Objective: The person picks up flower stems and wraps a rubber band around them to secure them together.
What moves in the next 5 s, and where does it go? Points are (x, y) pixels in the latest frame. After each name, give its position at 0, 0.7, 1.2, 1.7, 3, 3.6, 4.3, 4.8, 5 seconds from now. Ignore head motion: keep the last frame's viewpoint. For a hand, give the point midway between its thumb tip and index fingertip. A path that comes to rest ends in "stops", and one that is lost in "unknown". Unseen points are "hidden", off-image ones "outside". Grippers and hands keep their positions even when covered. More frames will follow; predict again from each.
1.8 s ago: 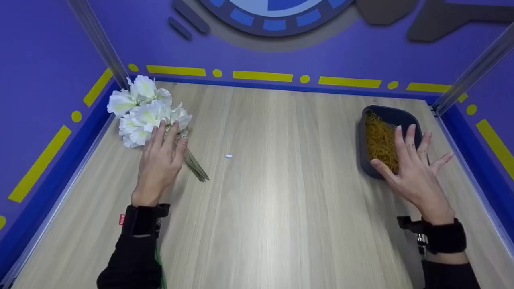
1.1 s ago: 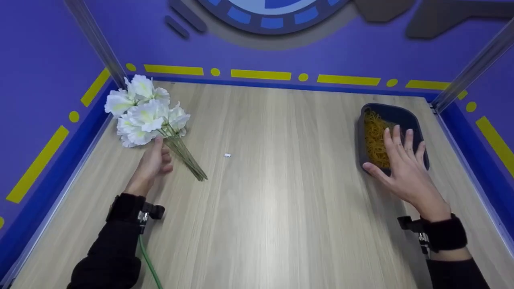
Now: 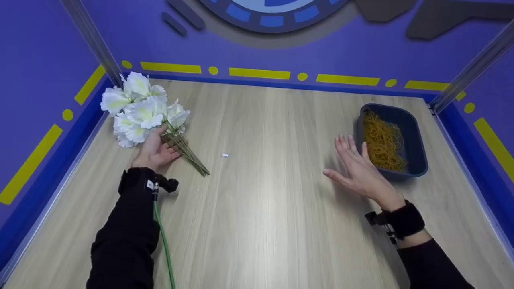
bunch of white flowers: (150, 121) (151, 119) (152, 120) (175, 122) (205, 132) (197, 133) (193, 130) stops
left hand: (175, 133) (180, 127) (190, 132) (218, 136) (250, 150) (239, 147) (236, 144) stops
right hand: (333, 159) (311, 160) (295, 164) (270, 174) (271, 190) (273, 189) (267, 190) stops

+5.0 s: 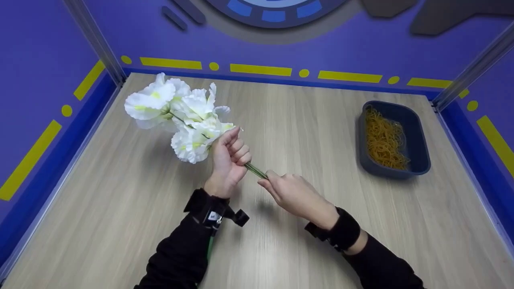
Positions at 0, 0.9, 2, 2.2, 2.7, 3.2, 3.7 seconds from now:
bunch of white flowers: (194, 128) (185, 127) stops
left hand: (236, 141) (229, 138) (224, 136) stops
right hand: (269, 188) (312, 146) (392, 143) (392, 147) (389, 157) (383, 161) (390, 148)

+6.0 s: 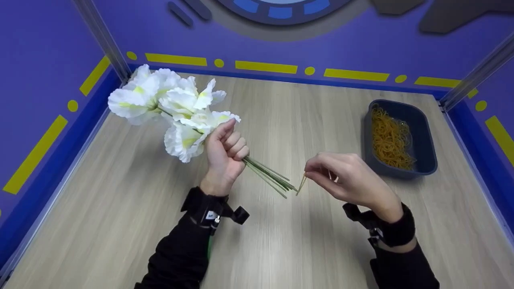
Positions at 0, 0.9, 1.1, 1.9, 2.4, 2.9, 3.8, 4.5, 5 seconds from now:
bunch of white flowers: (187, 124) (196, 125) (197, 125) (210, 126) (211, 126) (211, 126) (212, 128) (191, 135) (177, 132)
yellow rubber band: (301, 185) (296, 178) (295, 178) (285, 177) (287, 173) (281, 175) (282, 184) (269, 184) (269, 186)
left hand: (231, 134) (239, 137) (240, 138) (251, 144) (251, 144) (252, 144) (252, 145) (233, 143) (229, 140)
right hand: (310, 177) (304, 170) (302, 171) (292, 171) (291, 166) (289, 170) (281, 179) (262, 198) (276, 204)

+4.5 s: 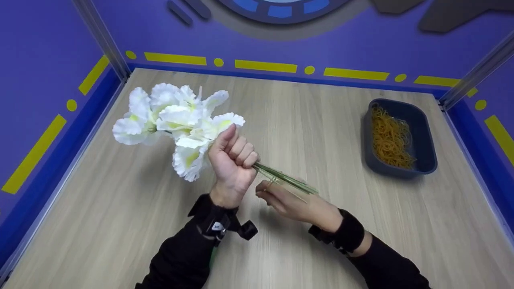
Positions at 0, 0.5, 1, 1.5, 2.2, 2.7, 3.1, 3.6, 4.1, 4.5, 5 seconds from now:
bunch of white flowers: (191, 134) (177, 131) (213, 128) (212, 131) (169, 136) (162, 133) (170, 123) (188, 120) (196, 123) (186, 129) (165, 135)
yellow rubber band: (269, 183) (270, 185) (302, 177) (288, 183) (263, 172) (262, 177) (271, 176) (280, 177) (281, 184) (275, 183) (266, 177)
left hand: (234, 142) (230, 139) (257, 151) (249, 152) (214, 141) (214, 140) (224, 140) (232, 141) (239, 145) (230, 145) (221, 146)
right hand: (262, 197) (276, 204) (323, 154) (288, 163) (261, 199) (268, 209) (294, 191) (314, 158) (294, 160) (267, 186) (258, 210)

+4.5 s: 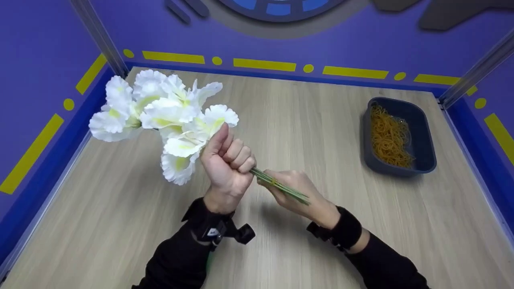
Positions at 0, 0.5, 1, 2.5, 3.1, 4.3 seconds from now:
bunch of white flowers: (182, 128) (161, 134) (161, 132) hidden (156, 131) (176, 123)
yellow rubber band: (273, 182) (264, 177) (266, 182) (270, 173) (269, 174) (273, 185)
right hand: (265, 185) (256, 209) (270, 215) (311, 190) (312, 192) (296, 191)

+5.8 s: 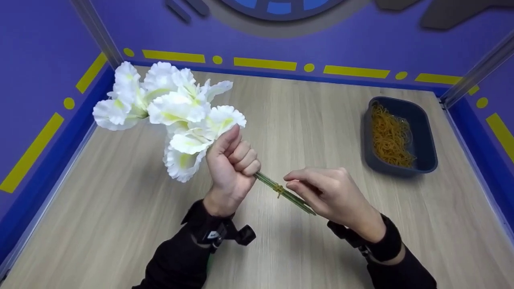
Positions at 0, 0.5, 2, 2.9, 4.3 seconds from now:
bunch of white flowers: (190, 124) (190, 125) (194, 121) (196, 119) (226, 107)
right hand: (290, 185) (285, 191) (279, 197) (280, 198) (283, 198)

